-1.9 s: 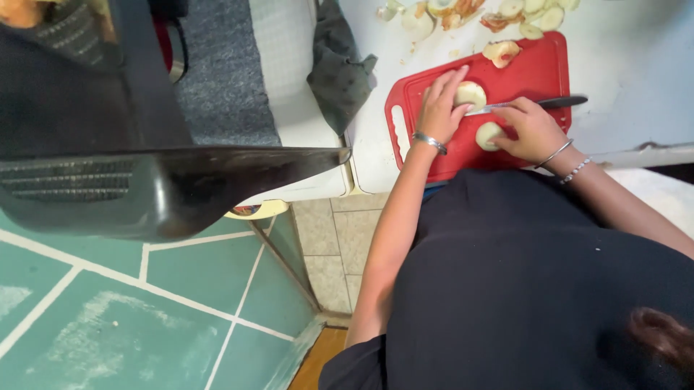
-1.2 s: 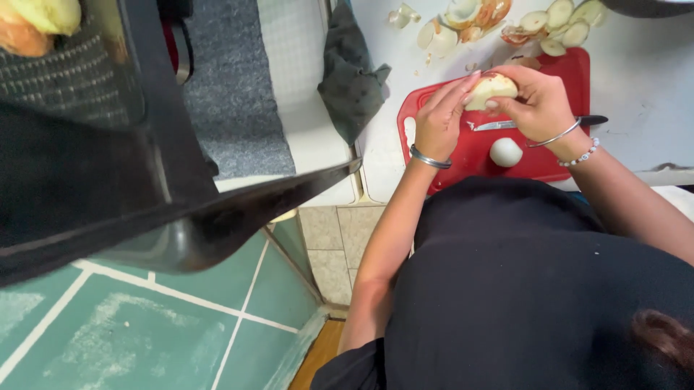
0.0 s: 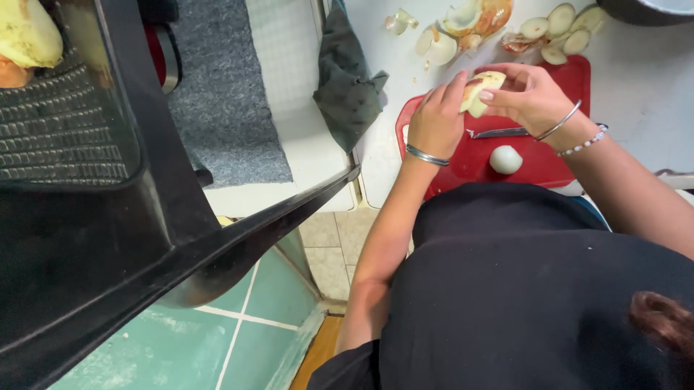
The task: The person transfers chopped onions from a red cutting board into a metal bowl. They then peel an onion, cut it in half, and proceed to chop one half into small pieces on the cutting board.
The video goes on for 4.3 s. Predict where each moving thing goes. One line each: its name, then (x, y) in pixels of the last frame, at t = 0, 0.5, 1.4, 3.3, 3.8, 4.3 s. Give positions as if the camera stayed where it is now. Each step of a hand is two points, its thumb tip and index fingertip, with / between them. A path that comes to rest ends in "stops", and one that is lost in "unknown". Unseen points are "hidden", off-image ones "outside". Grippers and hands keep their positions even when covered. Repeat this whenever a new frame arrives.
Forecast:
peeled onion half: (484, 91) (496, 101) (576, 133) (628, 130) (658, 125) (665, 119)
outer onion peel layer: (468, 94) (442, 51) (442, 59) stops
left hand: (451, 107)/(463, 72) (449, 67)/(430, 29) (472, 124)/(475, 122) unknown
right hand: (482, 94)/(476, 72) (491, 116)/(485, 87) (567, 143)/(575, 117) (619, 141)/(632, 114) (648, 138)/(661, 109) (656, 132)/(667, 102)

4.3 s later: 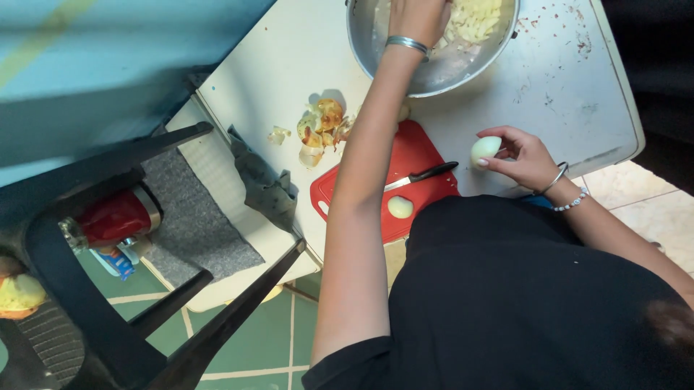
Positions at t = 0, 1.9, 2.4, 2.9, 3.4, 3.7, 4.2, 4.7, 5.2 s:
peeled onion half: (485, 151) (488, 164) (489, 165) (476, 184) (424, 199) (360, 223) (347, 206) (341, 216) (332, 232)
black-handled knife: (413, 178) (413, 178) (413, 178) (413, 178) (413, 178) (413, 178) (407, 178) (400, 191) (392, 191)
right hand: (481, 164)/(482, 135) (481, 177)/(483, 148) (485, 177)/(482, 153) (473, 195)/(473, 171) (420, 209)/(420, 184) (363, 218)/(359, 175) (415, 185)/(416, 175) (411, 200)/(414, 189) (408, 201)/(411, 197)

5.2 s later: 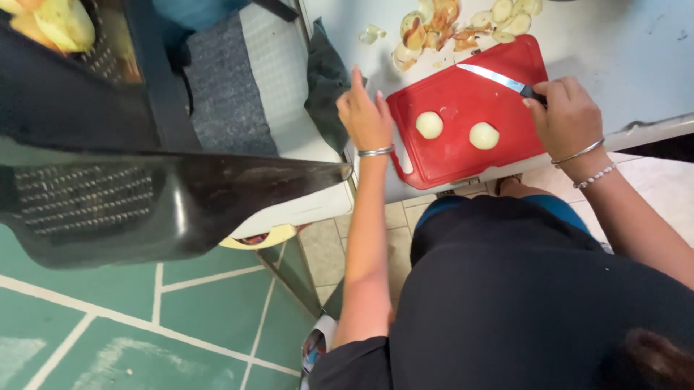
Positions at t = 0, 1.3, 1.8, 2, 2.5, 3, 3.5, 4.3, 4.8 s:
peeled onion half: (429, 125) (433, 134) stops
black-handled knife: (516, 86) (455, 151) (463, 165) (463, 171) (450, 152) (463, 170) (444, 147) (449, 161) (449, 160)
left hand: (380, 95)/(357, 74) (430, 136)/(445, 110) (428, 135)/(439, 121) (429, 139)/(439, 113) (432, 140)/(440, 112) (431, 140)/(436, 121) (428, 134)/(438, 116) (438, 141)/(426, 114) (436, 140)/(433, 125)
right hand: (529, 102)/(539, 94) (467, 173)/(462, 151) (477, 187)/(470, 163) (479, 191)/(472, 170) (463, 174)/(456, 152) (475, 194)/(471, 172) (455, 172)/(450, 148) (462, 184)/(457, 158) (466, 185)/(456, 161)

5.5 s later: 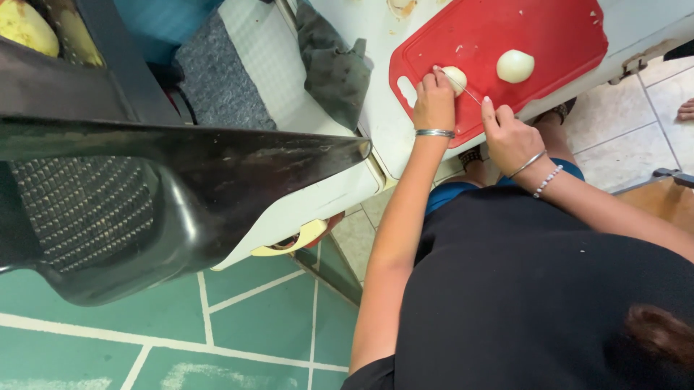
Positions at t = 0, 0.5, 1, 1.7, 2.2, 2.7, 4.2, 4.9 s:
black-handled knife: (478, 101) (474, 100) (474, 103) (486, 106) (461, 95) (477, 113) (461, 102) (467, 97)
left hand: (440, 86)/(433, 64) (438, 81)/(432, 66) (451, 83)/(432, 65) (442, 84)/(433, 66) (437, 85)/(431, 70) (445, 87)/(432, 71) (439, 91)/(434, 79) (448, 88)/(435, 73)
right hand: (499, 125)/(486, 99) (494, 129)/(480, 101) (495, 130)/(483, 102) (512, 143)/(498, 112) (481, 120)/(467, 94) (501, 140)/(486, 112) (480, 126)/(467, 101) (492, 127)/(475, 98)

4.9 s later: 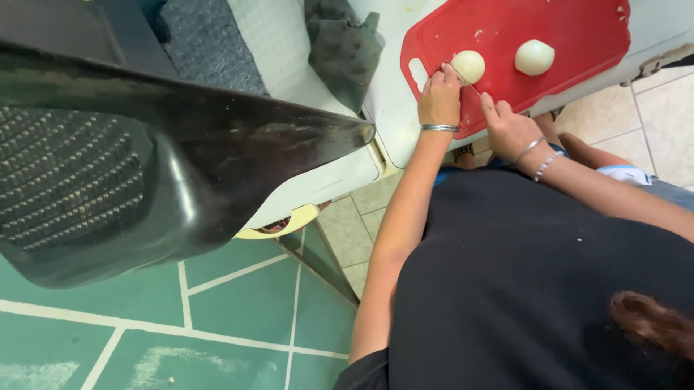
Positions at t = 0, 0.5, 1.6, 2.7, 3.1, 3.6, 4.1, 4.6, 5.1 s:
black-handled knife: (477, 92) (500, 92) (563, 61) (509, 79) (506, 78) (510, 83) (497, 74) stops
left hand: (458, 81)/(446, 64) (457, 88)/(442, 62) (487, 72)/(468, 48) (482, 78)/(467, 48) (485, 73)/(467, 48) stops
right hand: (500, 125)/(486, 94) (539, 107)/(526, 106) (589, 89)/(575, 60) (529, 109)/(517, 82) (526, 109)/(514, 81) (532, 111)/(518, 83) (517, 104)/(505, 75) (523, 107)/(508, 79) (516, 107)/(503, 79)

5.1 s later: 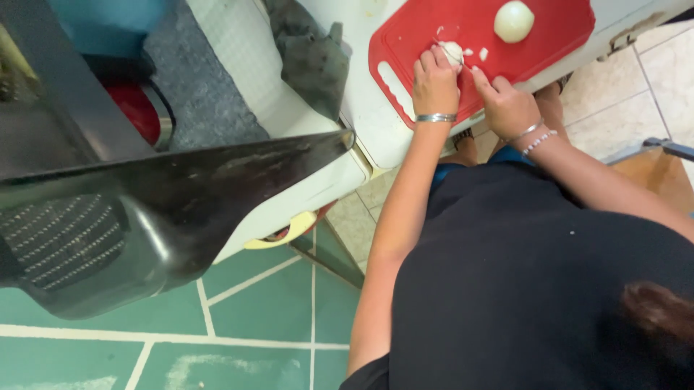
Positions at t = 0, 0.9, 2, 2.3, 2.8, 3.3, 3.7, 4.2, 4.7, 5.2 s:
black-handled knife: (468, 68) (462, 70) (469, 71) (469, 83) (468, 74) (462, 81) (468, 75) (461, 78) (467, 90) (460, 75)
left hand: (459, 65)/(435, 46) (447, 66)/(428, 46) (452, 70)/(426, 53) (452, 71)/(427, 59) (456, 76)/(425, 54) (444, 72)/(427, 59) (455, 77)/(424, 57) (446, 71)/(428, 57) stops
right hand: (494, 96)/(476, 71) (488, 93)/(471, 69) (495, 99)/(480, 75) (503, 108)/(478, 84) (495, 104)/(480, 79) (493, 106)/(469, 82) (500, 104)/(483, 81) (491, 104)/(467, 80) (499, 115)/(475, 88) (494, 104)/(472, 79)

